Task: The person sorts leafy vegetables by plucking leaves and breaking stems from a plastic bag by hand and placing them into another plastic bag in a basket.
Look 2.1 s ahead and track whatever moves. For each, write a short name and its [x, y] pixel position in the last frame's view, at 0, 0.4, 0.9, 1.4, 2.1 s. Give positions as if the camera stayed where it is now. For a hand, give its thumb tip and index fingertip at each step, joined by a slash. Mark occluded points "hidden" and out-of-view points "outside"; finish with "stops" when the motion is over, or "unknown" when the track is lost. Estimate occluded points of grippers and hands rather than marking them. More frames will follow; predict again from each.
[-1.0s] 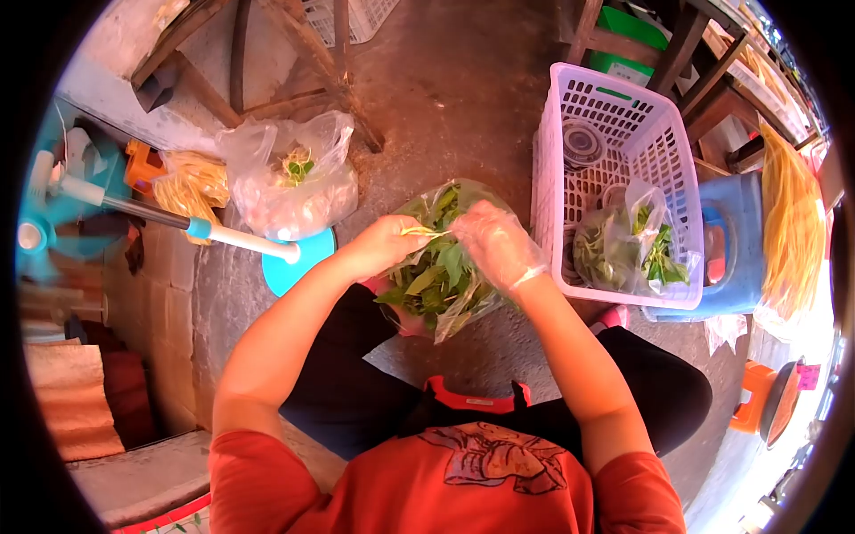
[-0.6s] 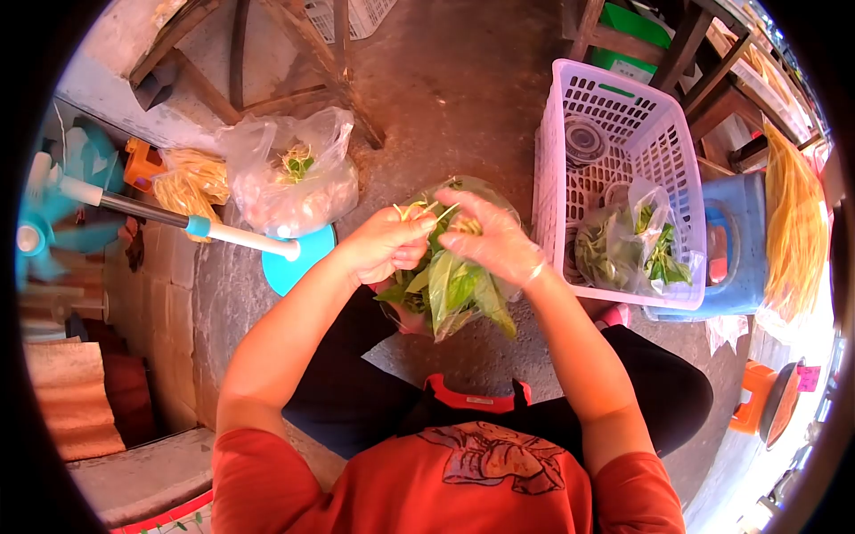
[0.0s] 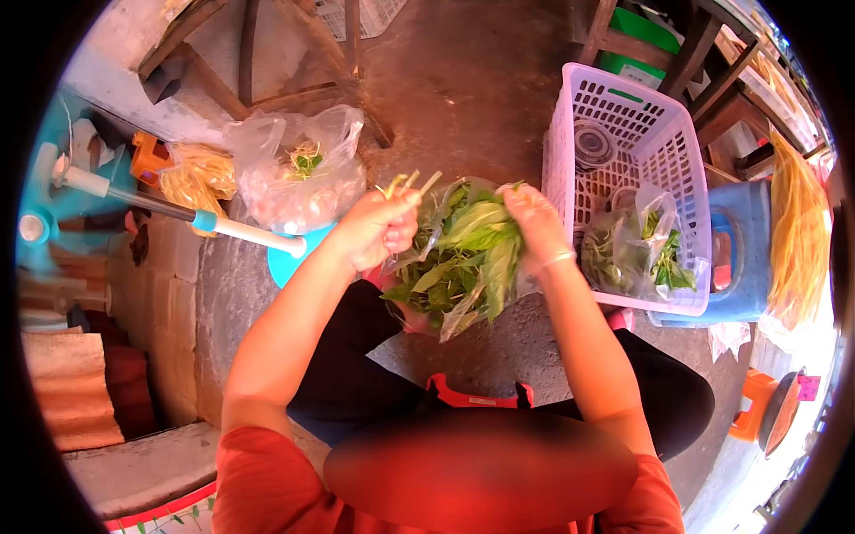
bunch of green leaves: [490, 240] [528, 227] [704, 181] [632, 218] [653, 268]
clear plastic bag of plucked leaves: [636, 247] [636, 247] [636, 247] [636, 247] [661, 271]
left hand: [415, 191]/[410, 205] [285, 128]/[282, 136] [361, 139]/[352, 123] [578, 280]/[587, 254] [661, 247]/[665, 239]
right hand: [507, 193]/[504, 194] [547, 175]/[537, 173] [733, 124]/[722, 122] [649, 193]/[643, 193] [638, 241]/[630, 236]

